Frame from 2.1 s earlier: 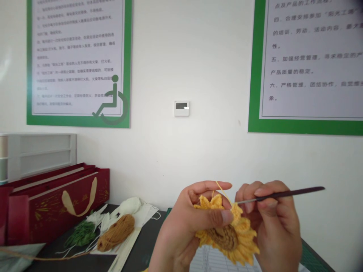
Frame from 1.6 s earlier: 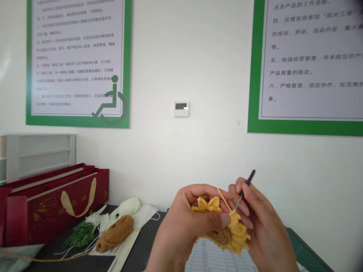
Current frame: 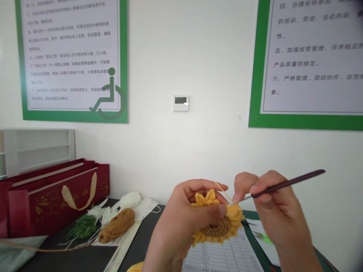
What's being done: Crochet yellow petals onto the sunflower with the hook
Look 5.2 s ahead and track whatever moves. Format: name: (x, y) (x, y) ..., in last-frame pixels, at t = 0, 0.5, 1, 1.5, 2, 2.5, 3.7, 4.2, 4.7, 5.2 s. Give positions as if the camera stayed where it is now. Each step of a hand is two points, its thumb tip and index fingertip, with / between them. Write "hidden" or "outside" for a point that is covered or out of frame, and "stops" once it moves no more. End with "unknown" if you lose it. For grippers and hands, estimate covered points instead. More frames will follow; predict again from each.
yellow and brown crocheted sunflower: (218, 221) (216, 221) (213, 214) (214, 215) (218, 208) (215, 215) (224, 205) (228, 203) (232, 213) outside
dark-handled crochet hook: (278, 187) (299, 216) (271, 246) (246, 224) (292, 197) (272, 183) (281, 218) (282, 200) (282, 199) outside
left hand: (236, 209)/(227, 191) (235, 206)/(225, 190) (234, 206)/(224, 186) (234, 196)/(221, 177) (232, 197)/(220, 177) (230, 203)/(222, 183) (236, 199)/(228, 181) (226, 189)/(213, 159) (242, 194)/(200, 149) (194, 241)/outside
right hand: (263, 193)/(255, 194) (257, 209)/(250, 208) (239, 220)/(228, 220) (232, 202)/(227, 203) (253, 192)/(247, 193) (249, 184)/(244, 192) (238, 193)/(243, 193) (248, 187)/(254, 189) (255, 191)/(258, 194) outside

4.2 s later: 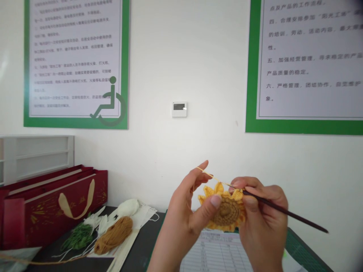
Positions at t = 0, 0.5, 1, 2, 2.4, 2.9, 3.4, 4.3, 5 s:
yellow and brown crocheted sunflower: (224, 209) (228, 220) outside outside (227, 250) (218, 225) (219, 222) (217, 246) (214, 229)
dark-handled crochet hook: (275, 206) (275, 205) outside outside (267, 208) (243, 186) (276, 229) (251, 193) (271, 224)
left hand: (222, 195)/(210, 165) (236, 200)/(197, 155) (191, 249)/outside outside/(199, 224) (242, 237)/(212, 166) (231, 218)/(215, 160) (237, 210)/(208, 158) (235, 237)/(225, 172) (236, 215)/(206, 162)
right hand: (244, 193)/(249, 195) (249, 197)/(253, 200) outside outside (252, 210)/(249, 211) (239, 182)/(239, 193) (231, 204)/(233, 205) (249, 187)/(249, 206) (229, 206)/(228, 203)

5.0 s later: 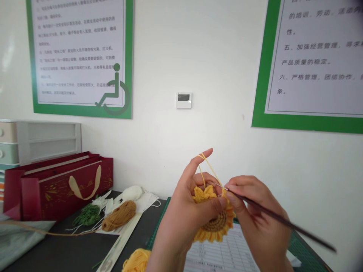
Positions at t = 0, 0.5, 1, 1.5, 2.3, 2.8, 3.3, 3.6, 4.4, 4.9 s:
yellow and brown crocheted sunflower: (214, 216) (219, 229) (215, 223) (215, 224) (224, 223) (213, 215) (223, 223) (221, 229) (225, 230) (215, 218)
dark-handled crochet hook: (272, 215) (248, 184) (264, 180) (288, 189) (276, 223) (281, 186) (259, 238) (285, 195) (292, 209) (263, 187)
left hand: (237, 205)/(209, 153) (244, 210)/(216, 161) (238, 210)/(220, 169) (237, 211)/(221, 171) (238, 190)/(213, 164) (233, 196)/(217, 166) (243, 201)/(223, 167) (240, 209)/(228, 170) (243, 215)/(235, 175) (241, 203)/(231, 175)
right hand: (230, 197)/(229, 192) (243, 187)/(237, 190) (253, 186)/(247, 187) (256, 195)/(254, 195) (240, 202)/(245, 209) (251, 188)/(248, 192) (236, 200)/(236, 206) (259, 195)/(255, 195) (258, 202)/(258, 201) (242, 184)/(245, 193)

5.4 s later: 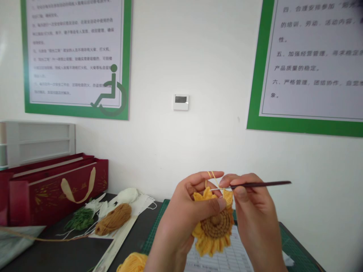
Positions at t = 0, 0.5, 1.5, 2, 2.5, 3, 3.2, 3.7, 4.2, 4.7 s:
yellow and brown crocheted sunflower: (214, 222) (211, 219) (211, 207) (210, 214) (212, 213) (220, 207) (220, 202) (217, 207) (225, 221) (219, 224)
dark-handled crochet hook: (254, 185) (269, 184) (239, 232) (252, 182) (267, 203) (279, 211) (272, 216) (268, 221) (286, 228) (272, 185)
left hand: (236, 204)/(224, 176) (229, 207)/(225, 189) (231, 188)/(217, 173) (229, 202)/(222, 190) (232, 200)/(215, 180) (215, 177)/(211, 170) (205, 176)/(195, 193) (231, 196)/(216, 157) (239, 203)/(224, 174) (236, 216)/(223, 169)
right hand: (238, 187)/(236, 188) (253, 190)/(247, 189) (228, 198)/(222, 206) (243, 180)/(243, 195) (232, 193)/(233, 194) (236, 191)/(236, 192) (234, 191)/(230, 190) (231, 194)/(227, 192) (246, 201)/(250, 205) (261, 188)/(258, 193)

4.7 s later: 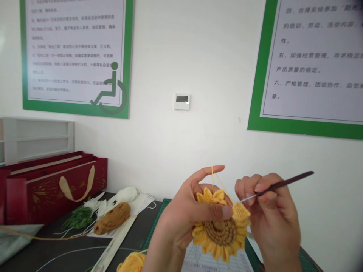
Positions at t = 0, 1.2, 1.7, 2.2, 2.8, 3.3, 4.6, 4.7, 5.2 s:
yellow and brown crocheted sunflower: (221, 225) (219, 220) (215, 212) (222, 220) (218, 217) (218, 219) (215, 212) (217, 213) (228, 221)
dark-handled crochet hook: (275, 187) (256, 185) (271, 202) (273, 198) (271, 183) (299, 199) (261, 188) (267, 193) (277, 236)
left hand: (239, 217)/(224, 169) (240, 211)/(233, 177) (239, 197)/(214, 158) (243, 203)/(220, 168) (233, 194)/(222, 174) (232, 194)/(222, 176) (232, 195)/(220, 169) (233, 195)/(221, 168) (244, 197)/(227, 169)
right hand: (265, 189)/(260, 195) (258, 181)/(253, 195) (237, 190)/(240, 192) (246, 193)/(245, 194) (256, 188)/(249, 187) (260, 200)/(255, 198) (247, 184)/(244, 191) (245, 191)/(244, 191) (249, 204)/(252, 203)

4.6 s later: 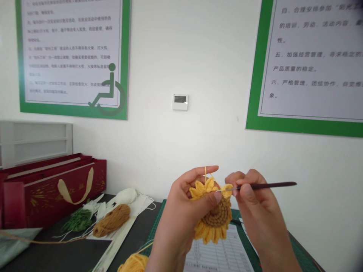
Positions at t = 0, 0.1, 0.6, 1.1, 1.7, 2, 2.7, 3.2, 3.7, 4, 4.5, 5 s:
yellow and brown crocheted sunflower: (213, 212) (214, 213) (225, 221) (226, 226) (224, 235) (218, 221) (223, 221) (218, 213) (220, 217) (221, 215) (221, 218) (221, 219)
dark-handled crochet hook: (258, 187) (263, 192) (273, 234) (284, 235) (274, 191) (255, 184) (261, 186) (245, 185) (258, 184) (261, 181) (270, 182) (295, 242)
left hand: (229, 195)/(218, 169) (230, 194)/(218, 168) (240, 197)/(224, 169) (240, 205)/(229, 174) (244, 230)/(243, 190) (247, 220)/(233, 181) (261, 243)/(243, 182) (250, 216)/(234, 178) (244, 211)/(217, 162) (237, 205)/(219, 168) (240, 204)/(218, 172) (239, 202)/(219, 172)
right hand: (244, 184)/(242, 190) (242, 190)/(241, 191) (246, 203)/(248, 203) (251, 208)/(251, 207) (270, 189)/(262, 198) (253, 181)/(247, 194) (259, 187)/(252, 196) (242, 178)/(242, 196) (246, 187)/(240, 191) (255, 182)/(246, 186) (263, 183)/(256, 187) (249, 216)/(246, 219)

